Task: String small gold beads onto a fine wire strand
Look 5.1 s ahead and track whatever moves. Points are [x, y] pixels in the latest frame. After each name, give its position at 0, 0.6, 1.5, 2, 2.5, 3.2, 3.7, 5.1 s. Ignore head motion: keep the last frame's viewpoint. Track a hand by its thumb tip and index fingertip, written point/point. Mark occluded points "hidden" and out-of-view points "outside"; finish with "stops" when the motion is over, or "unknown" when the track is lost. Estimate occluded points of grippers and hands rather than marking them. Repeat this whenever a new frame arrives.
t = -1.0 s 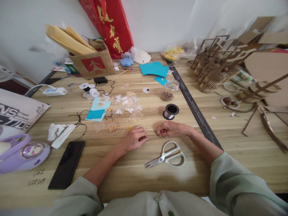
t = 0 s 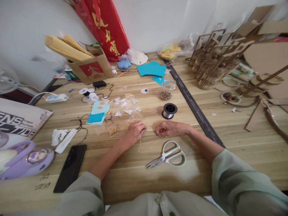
left hand: [146, 129]/[146, 132] [147, 128]/[146, 129] [142, 128]/[141, 125] [143, 128]/[142, 127] [144, 129]/[143, 128] stops
right hand: [162, 135]/[161, 138] [160, 134]/[159, 136] [150, 129]/[151, 129] [149, 130]/[151, 131] [148, 131]/[149, 133] [146, 132]/[148, 134] [146, 130]/[147, 132] [145, 134]/[150, 130]

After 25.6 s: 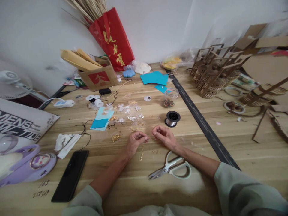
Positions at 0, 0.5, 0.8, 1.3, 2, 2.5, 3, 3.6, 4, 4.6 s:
right hand: [153, 133]/[154, 134] [151, 137]/[149, 136] [151, 137]/[149, 137] [151, 138]/[150, 139] [151, 138]/[150, 139] [152, 138]/[152, 139] [151, 139]/[149, 138] [153, 137]/[152, 139] stops

